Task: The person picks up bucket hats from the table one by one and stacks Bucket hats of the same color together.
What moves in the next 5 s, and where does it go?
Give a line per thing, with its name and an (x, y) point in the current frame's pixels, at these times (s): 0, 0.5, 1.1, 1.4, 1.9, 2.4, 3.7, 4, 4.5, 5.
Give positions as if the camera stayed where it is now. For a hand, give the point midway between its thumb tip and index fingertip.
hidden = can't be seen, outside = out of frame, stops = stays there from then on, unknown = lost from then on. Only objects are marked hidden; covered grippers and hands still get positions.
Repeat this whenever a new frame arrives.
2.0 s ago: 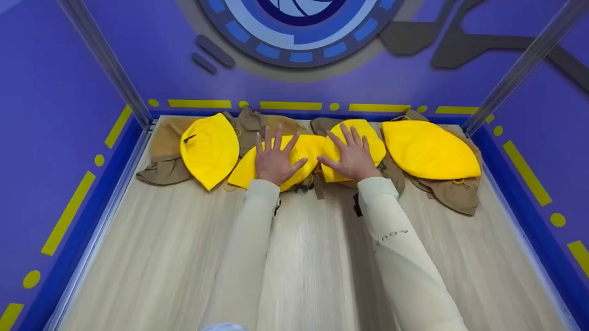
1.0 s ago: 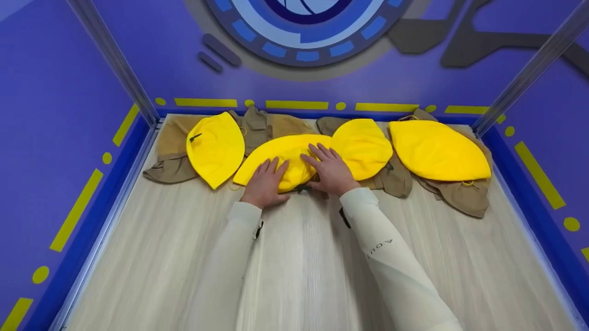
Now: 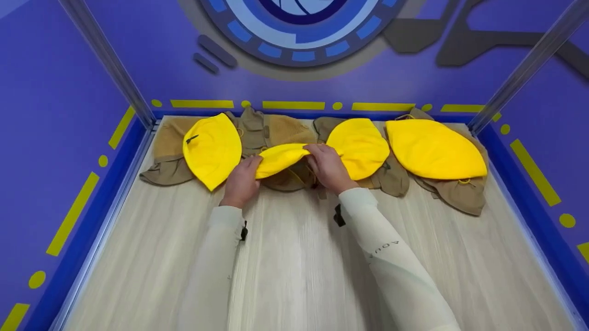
yellow bucket hat: (282, 158) (289, 156) (296, 157) (300, 146) (307, 142) (292, 155) (278, 226) stops
left hand: (264, 171) (263, 167) (262, 166) (259, 159) (256, 158) (234, 171) (239, 223) (240, 226) (242, 224) (298, 227)
right hand: (306, 158) (314, 156) (333, 169) (343, 154) (355, 157) (348, 172) (324, 220) (323, 221) (322, 220) (325, 204)

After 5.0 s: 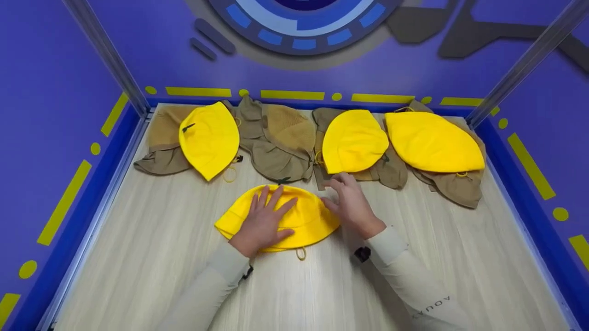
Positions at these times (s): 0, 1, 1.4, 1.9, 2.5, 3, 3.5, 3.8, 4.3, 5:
yellow bucket hat: (354, 142) (354, 142) (352, 138) (360, 128) (373, 126) (374, 126) (365, 134) (357, 147) (344, 167) (329, 146)
right hand: (325, 196) (335, 166) (337, 162) (358, 144) (392, 130) (401, 127) (394, 138) (386, 152) (370, 184) (397, 167)

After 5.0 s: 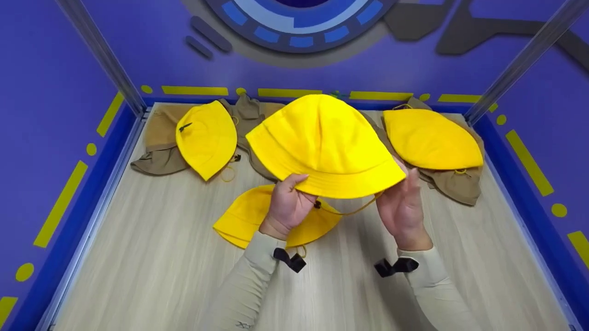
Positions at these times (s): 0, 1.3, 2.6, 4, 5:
yellow bucket hat: (324, 147) (339, 154) (281, 209) (288, 210) (276, 210)
left hand: (311, 167) (278, 149) (236, 204) (302, 210) (302, 211)
right hand: (396, 165) (385, 156) (324, 204) (343, 192) (418, 161)

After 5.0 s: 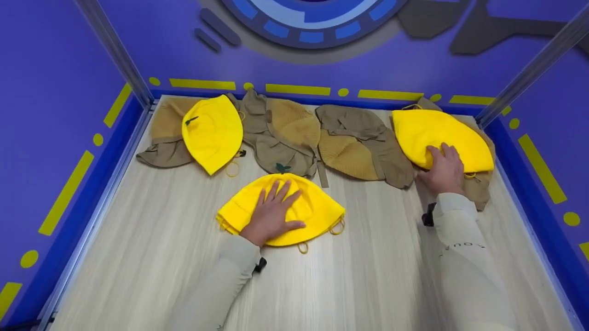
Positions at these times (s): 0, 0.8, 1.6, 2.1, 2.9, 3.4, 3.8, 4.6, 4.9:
yellow bucket hat: (442, 141) (445, 137) (406, 162) (379, 176) (359, 196) (358, 194) (354, 189) (347, 171) (324, 155)
right hand: (426, 163) (450, 144) (450, 136) (421, 148) (393, 162) (394, 164) (397, 178) (398, 184) (382, 170)

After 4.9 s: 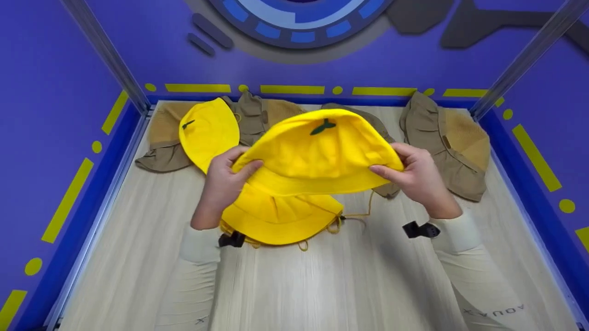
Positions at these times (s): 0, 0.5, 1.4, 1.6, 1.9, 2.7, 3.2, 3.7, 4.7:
yellow bucket hat: (318, 153) (286, 179) (278, 206) stops
left hand: (266, 162) (241, 175) (237, 204) (238, 203) (238, 198) (232, 181) (202, 160) (204, 156) (208, 157)
right hand: (376, 164) (339, 181) (325, 200) (326, 198) (298, 193) unknown

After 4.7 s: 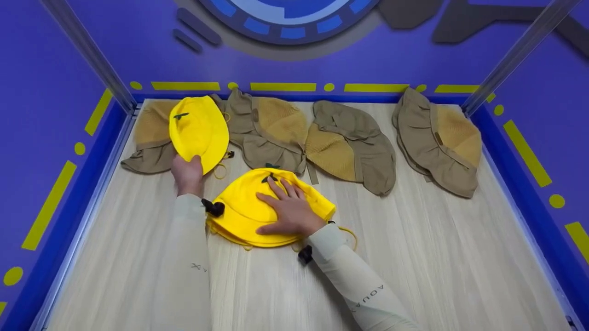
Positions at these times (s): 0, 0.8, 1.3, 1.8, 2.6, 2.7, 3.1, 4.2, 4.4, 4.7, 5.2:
yellow bucket hat: (199, 132) (245, 110) (288, 145) (289, 142) (272, 189) (270, 195) (270, 204) (267, 205) (267, 206) (264, 206) (249, 207)
left hand: (197, 158) (226, 141) (252, 152) (251, 147) (229, 185) (230, 190) (235, 201) (302, 203) (306, 205) (301, 204) (284, 206)

